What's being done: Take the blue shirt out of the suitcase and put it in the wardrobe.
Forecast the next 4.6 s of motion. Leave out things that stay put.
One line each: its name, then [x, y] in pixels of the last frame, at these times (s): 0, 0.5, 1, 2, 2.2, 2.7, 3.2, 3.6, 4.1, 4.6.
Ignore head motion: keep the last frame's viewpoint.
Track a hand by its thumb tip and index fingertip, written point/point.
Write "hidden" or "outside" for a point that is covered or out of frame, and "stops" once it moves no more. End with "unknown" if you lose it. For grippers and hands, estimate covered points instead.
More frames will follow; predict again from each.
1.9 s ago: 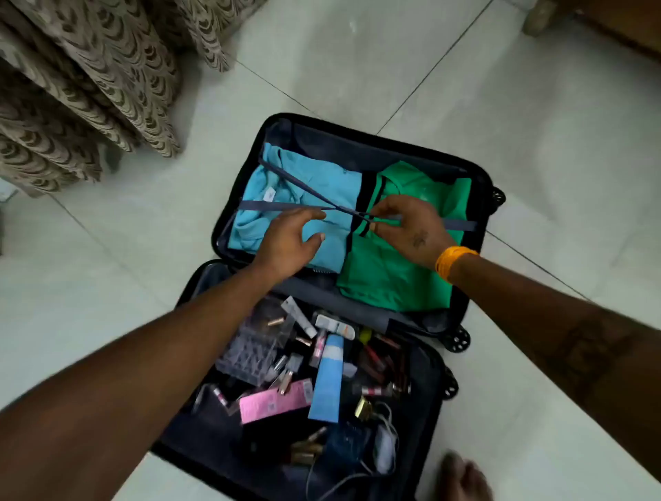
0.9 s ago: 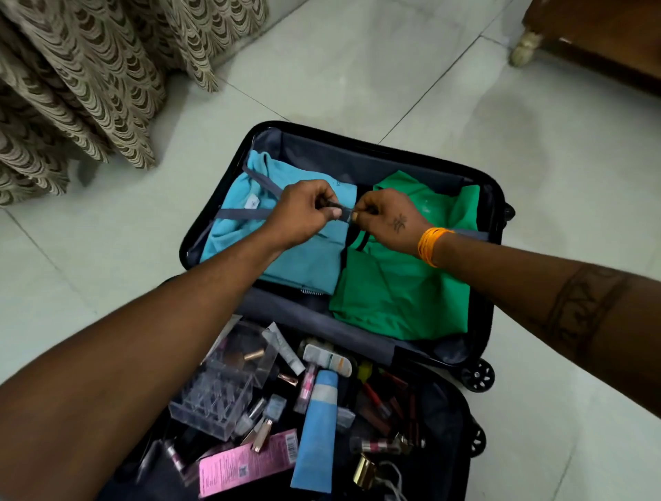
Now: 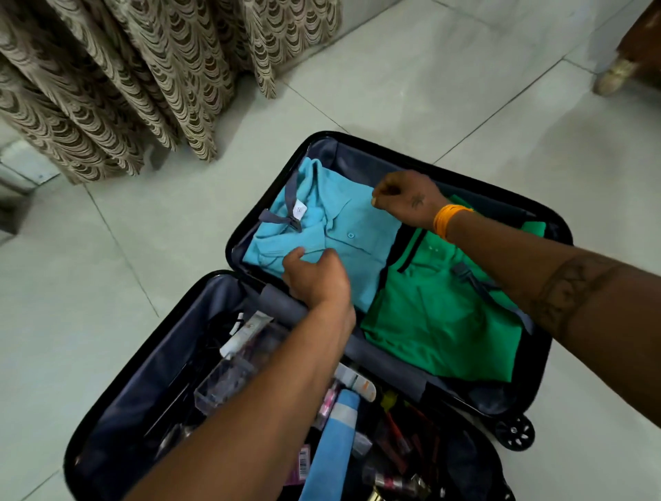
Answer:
right hand: [373, 202]/[376, 199] [341, 198]/[361, 192] [352, 206]/[355, 200] unknown

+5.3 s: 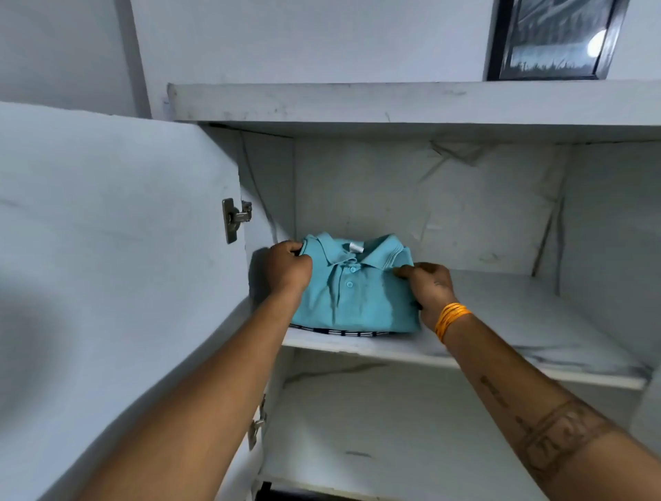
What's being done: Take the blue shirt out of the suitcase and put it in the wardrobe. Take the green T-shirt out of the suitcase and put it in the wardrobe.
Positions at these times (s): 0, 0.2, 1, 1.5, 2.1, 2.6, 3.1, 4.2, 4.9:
light blue polo shirt: [353, 287] [341, 276] [342, 272] [352, 296] hidden hidden hidden hidden hidden
left hand: [305, 262]/[313, 249] [293, 256]/[297, 245] [302, 242]/[299, 234] [238, 363]/[246, 353] unknown
right hand: [394, 268]/[397, 270] [370, 262]/[376, 264] [373, 250]/[374, 259] [315, 353]/[304, 359] unknown

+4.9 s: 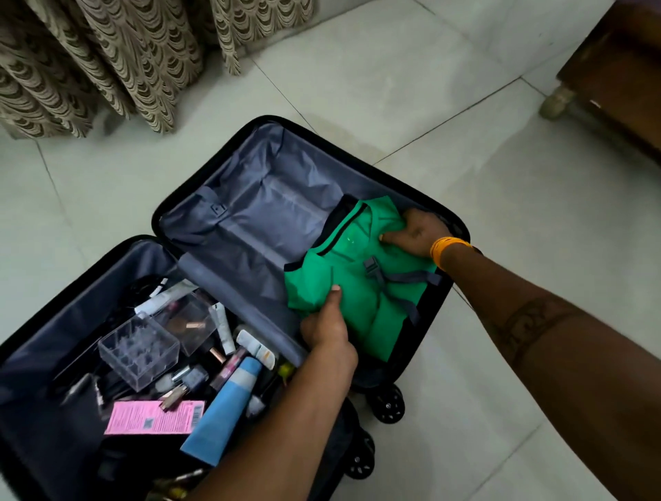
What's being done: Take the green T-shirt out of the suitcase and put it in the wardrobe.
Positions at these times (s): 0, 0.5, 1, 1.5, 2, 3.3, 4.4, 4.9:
green T-shirt: [359, 274] [359, 280] [342, 262] [256, 151] hidden hidden hidden hidden
left hand: [340, 288]/[335, 301] [353, 282]/[320, 287] [310, 254]/[299, 247] [170, 110]/[170, 122] unknown
right hand: [379, 237]/[399, 228] [379, 256]/[389, 236] [375, 234]/[378, 227] [333, 85]/[340, 87] unknown

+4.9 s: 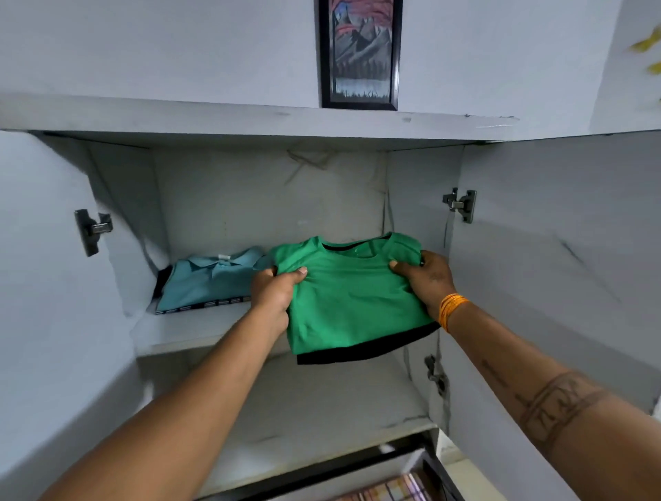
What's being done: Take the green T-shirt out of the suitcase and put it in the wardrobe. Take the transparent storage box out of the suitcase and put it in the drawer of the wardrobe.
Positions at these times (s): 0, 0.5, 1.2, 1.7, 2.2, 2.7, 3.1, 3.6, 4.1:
green T-shirt: [353, 295] [356, 263] [349, 263] [367, 264] [367, 264] hidden hidden hidden hidden
left hand: [308, 273]/[298, 271] [326, 250]/[317, 249] [317, 256]/[305, 248] [289, 300]/[290, 295] outside unknown
right hand: [387, 262]/[395, 257] [386, 240]/[393, 240] [384, 248]/[386, 242] [332, 296]/[327, 296] outside unknown

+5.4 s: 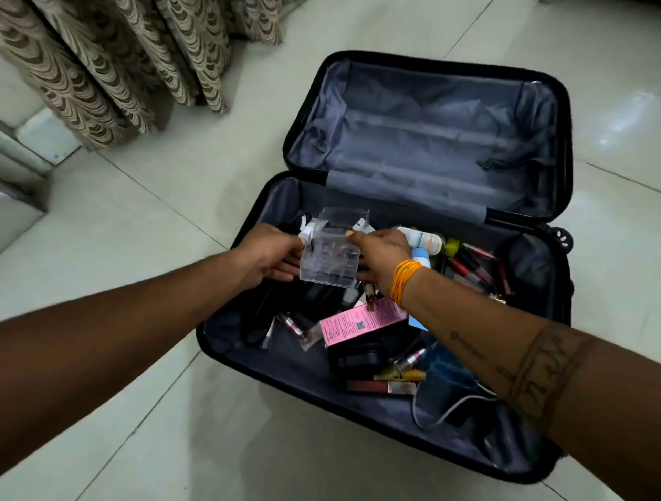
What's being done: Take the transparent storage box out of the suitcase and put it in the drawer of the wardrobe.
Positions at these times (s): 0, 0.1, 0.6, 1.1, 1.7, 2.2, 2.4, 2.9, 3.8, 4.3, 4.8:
transparent storage box: [334, 251] [334, 251] [368, 240] [586, 277] outside outside outside outside stops
pink and silver lipstick with clear cap: [410, 361] [410, 361] [410, 361] hidden hidden hidden hidden hidden hidden [420, 313] [433, 296]
left hand: [303, 242]/[303, 255] [307, 237]/[306, 253] [348, 205]/[345, 226] [575, 241]/[573, 245] outside [640, 371]/[637, 352] [654, 372]/[634, 353] [622, 332]/[624, 331] [400, 345]/[399, 350] [431, 284]/[439, 291] [473, 312]/[473, 306]
right hand: [340, 231]/[353, 245] [345, 232]/[357, 239] [389, 227]/[395, 224] [653, 282]/[621, 283] outside outside outside outside [417, 357]/[410, 340] [443, 337]/[451, 320] [510, 307]/[523, 309]

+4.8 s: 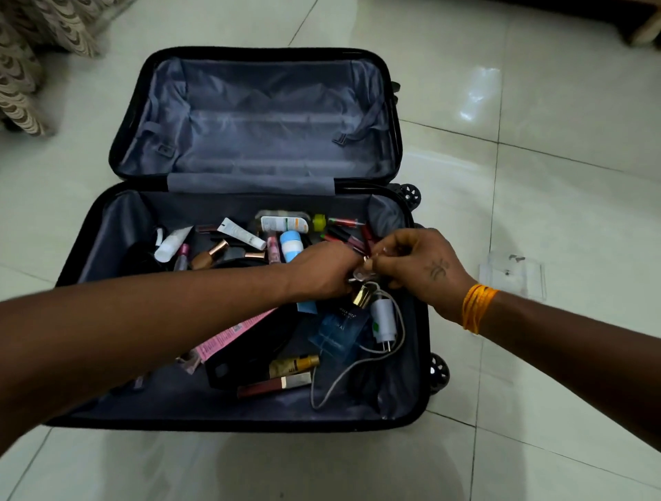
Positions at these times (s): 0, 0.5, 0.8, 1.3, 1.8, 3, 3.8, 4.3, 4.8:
red lip gloss with green end: [345, 222] [345, 222] [343, 222] [340, 223] [337, 224] [534, 287] [516, 300] stops
pink and silver lipstick with clear cap: [368, 264] [384, 221] [347, 219] [339, 228] [361, 214] [565, 287] [565, 313] [551, 295] [546, 311]
pink and silver lipstick with clear cap: [307, 275] [318, 257] [295, 236] [292, 246] hidden [471, 283] [479, 275] [478, 291] [512, 302]
left hand: [350, 279]/[350, 275] [320, 252]/[318, 246] [305, 198]/[312, 230] [298, 202]/[310, 228] [328, 198]/[320, 223] [503, 300]/[482, 296] [484, 278]/[488, 285] [483, 286]/[483, 282] [516, 300]/[510, 285]
right hand: [369, 264]/[379, 262] [372, 226]/[373, 233] [343, 229]/[346, 222] [340, 233]/[349, 219] [347, 236]/[351, 220] [538, 281]/[548, 268] [569, 295]/[558, 298] [555, 299]/[569, 285] [548, 310]/[560, 280]

